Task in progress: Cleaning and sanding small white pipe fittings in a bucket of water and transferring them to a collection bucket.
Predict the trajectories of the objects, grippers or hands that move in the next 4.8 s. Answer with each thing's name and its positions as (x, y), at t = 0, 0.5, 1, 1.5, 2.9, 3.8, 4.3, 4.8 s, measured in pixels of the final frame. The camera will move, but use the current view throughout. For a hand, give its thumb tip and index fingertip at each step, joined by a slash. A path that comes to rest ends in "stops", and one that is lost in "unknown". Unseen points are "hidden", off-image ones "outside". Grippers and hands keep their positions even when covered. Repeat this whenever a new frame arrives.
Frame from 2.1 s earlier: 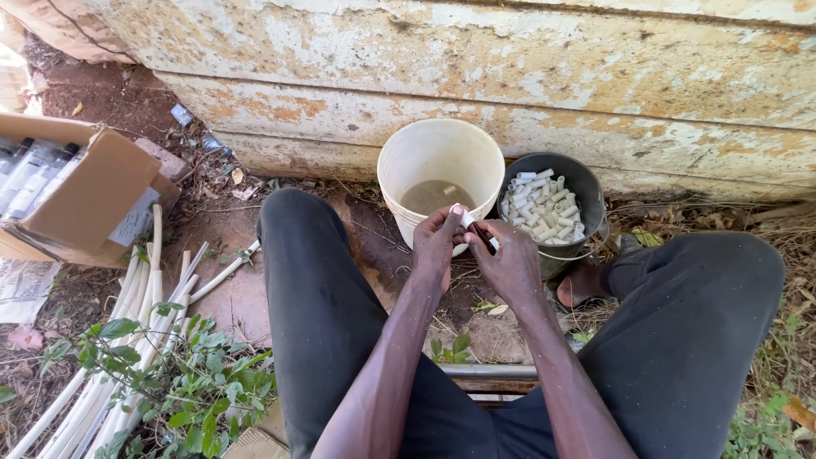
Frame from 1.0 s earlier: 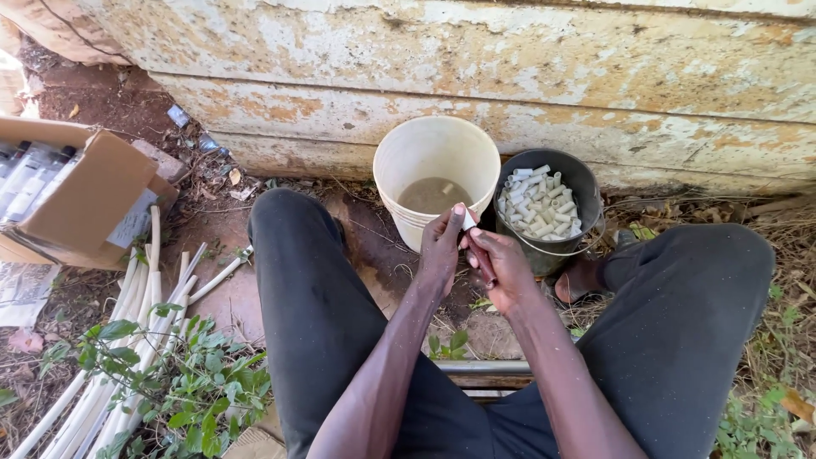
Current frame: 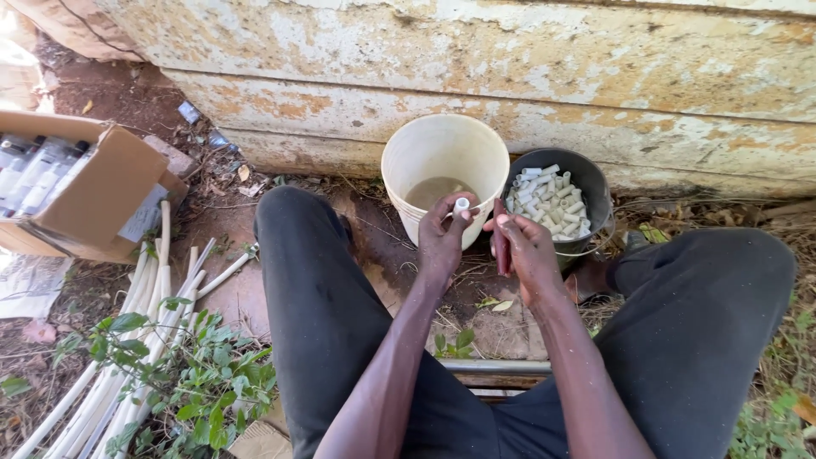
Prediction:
dark red folded sandpaper: (501, 238) (495, 218) (488, 226) (509, 255) (465, 244) (490, 258) (469, 243) (480, 236)
small white pipe fitting: (462, 207) (474, 216) (468, 223) (481, 223) (453, 236) (460, 227) (451, 234) (442, 241)
small white pipe fitting: hidden (520, 222) (509, 236) hidden hidden hidden (495, 244) (503, 242)
left hand: (464, 211)/(465, 194) (475, 215)/(481, 202) (469, 225)/(479, 207) (473, 228)/(496, 216) (410, 184)/(434, 218) (386, 191)/(419, 217) (403, 194)/(429, 213) (413, 206)/(435, 215)
right hand: (499, 218)/(488, 223) (495, 205)/(499, 200) (487, 233)/(487, 228) (490, 229)/(488, 234) (460, 250)/(459, 256) (479, 230)/(474, 237) (474, 246)/(468, 252) (485, 243)/(488, 245)

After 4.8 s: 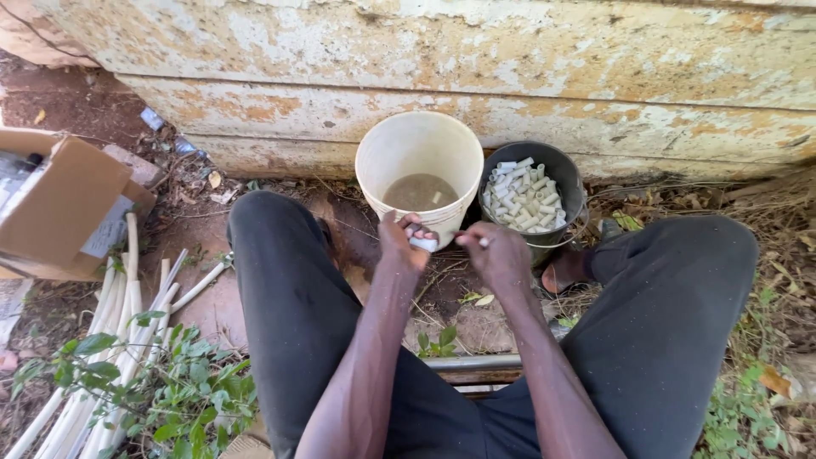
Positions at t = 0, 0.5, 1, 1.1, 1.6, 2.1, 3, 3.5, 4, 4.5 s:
dark red folded sandpaper: (460, 236) (457, 236) (460, 223) (467, 222) (445, 237) (429, 228) (437, 227) (455, 224) (461, 234) (470, 240)
small white pipe fitting: (423, 242) (424, 237) (427, 241) (440, 249) (443, 243) (446, 237) (474, 223) (480, 229) (484, 227) (508, 220)
small white pipe fitting: (483, 241) (481, 245) (484, 239) (489, 234) hidden hidden (475, 250) (483, 246) (491, 243) (499, 239)
left hand: (392, 208)/(415, 216) (412, 230)/(411, 212) (420, 217)/(425, 210) (439, 215)/(448, 216) (439, 216)/(452, 215) (412, 206)/(428, 206) (422, 208)/(447, 206) (449, 215)/(455, 217) (464, 229)/(464, 223) (447, 210)/(468, 223)
right hand: (466, 243)/(468, 245) (458, 245)/(461, 248) (469, 227)/(465, 239) (473, 222)/(464, 235) (465, 227)/(453, 224) (456, 229)/(454, 230) (465, 222)/(464, 225) (457, 224)/(462, 228) (462, 218)/(467, 226) (490, 210)/(489, 208)

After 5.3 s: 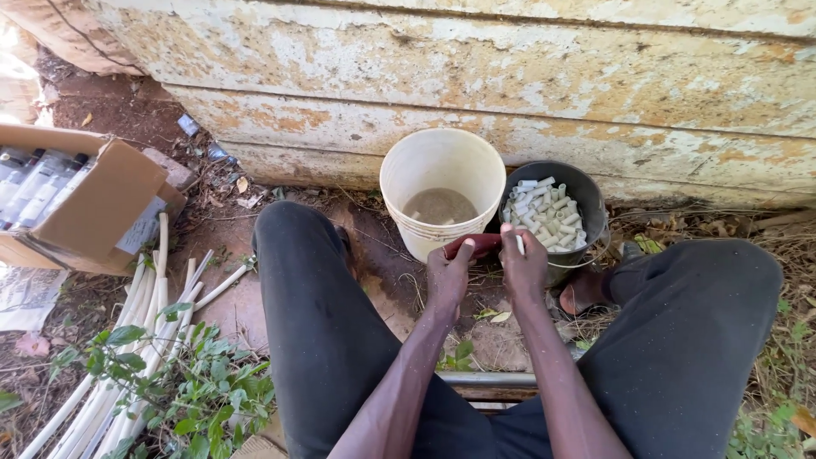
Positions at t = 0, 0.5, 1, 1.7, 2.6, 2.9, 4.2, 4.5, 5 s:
dark red folded sandpaper: (472, 245) (475, 251) (475, 239) (464, 237) (446, 192) (441, 184) hidden hidden (470, 204)
small white pipe fitting: (519, 242) (500, 238) (482, 254) (522, 247) hidden hidden (453, 210) (471, 205) (478, 196)
small white pipe fitting: (518, 253) (515, 252) (498, 265) (537, 260) hidden hidden (471, 211) (486, 216) (491, 221)
left hand: (475, 241)/(481, 243) (475, 241)/(484, 239) (466, 242)/(480, 231) (444, 238)/(450, 241) (440, 188)/(447, 205) (435, 185)/(447, 193) (481, 228)/(484, 229) (478, 211)/(485, 220) (458, 195)/(465, 204)
right hand: (513, 231)/(503, 236) (487, 240)/(499, 231) (484, 254)/(481, 251) (525, 251)/(524, 244) (467, 250)/(466, 247) (462, 262)/(458, 253) (455, 210)/(450, 210) (466, 211)/(461, 209) (475, 200)/(473, 194)

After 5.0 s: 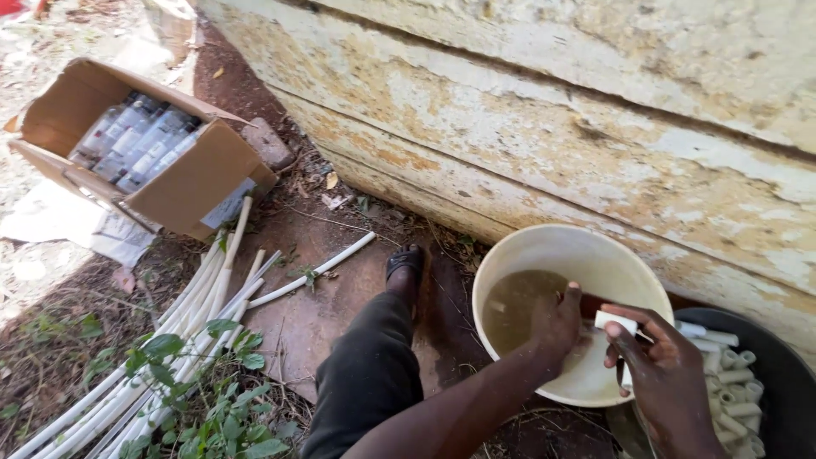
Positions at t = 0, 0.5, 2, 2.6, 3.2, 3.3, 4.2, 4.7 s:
dark red folded sandpaper: (589, 307) (611, 295) (565, 278) (568, 259) (584, 280) (594, 287) (551, 304) (579, 301)
small white pipe fitting: (616, 324) (637, 309) hidden hidden hidden hidden hidden hidden
small white pipe fitting: hidden hidden hidden hidden hidden hidden (605, 288) (617, 326)
left hand: (574, 289)/(579, 300) (601, 291)/(609, 303) (551, 268)/(577, 282) (555, 251)/(580, 265) (569, 284)/(599, 288) (573, 287)/(602, 293) (540, 294)/(549, 310) (565, 285)/(564, 303)
right hand: (609, 331)/(606, 312) (629, 317)/(626, 302) (708, 355)/(713, 352) (529, 287)/(521, 281) (527, 279)/(522, 277) (537, 286)/(531, 283) (616, 283)/(581, 301) (615, 336)/(605, 309)

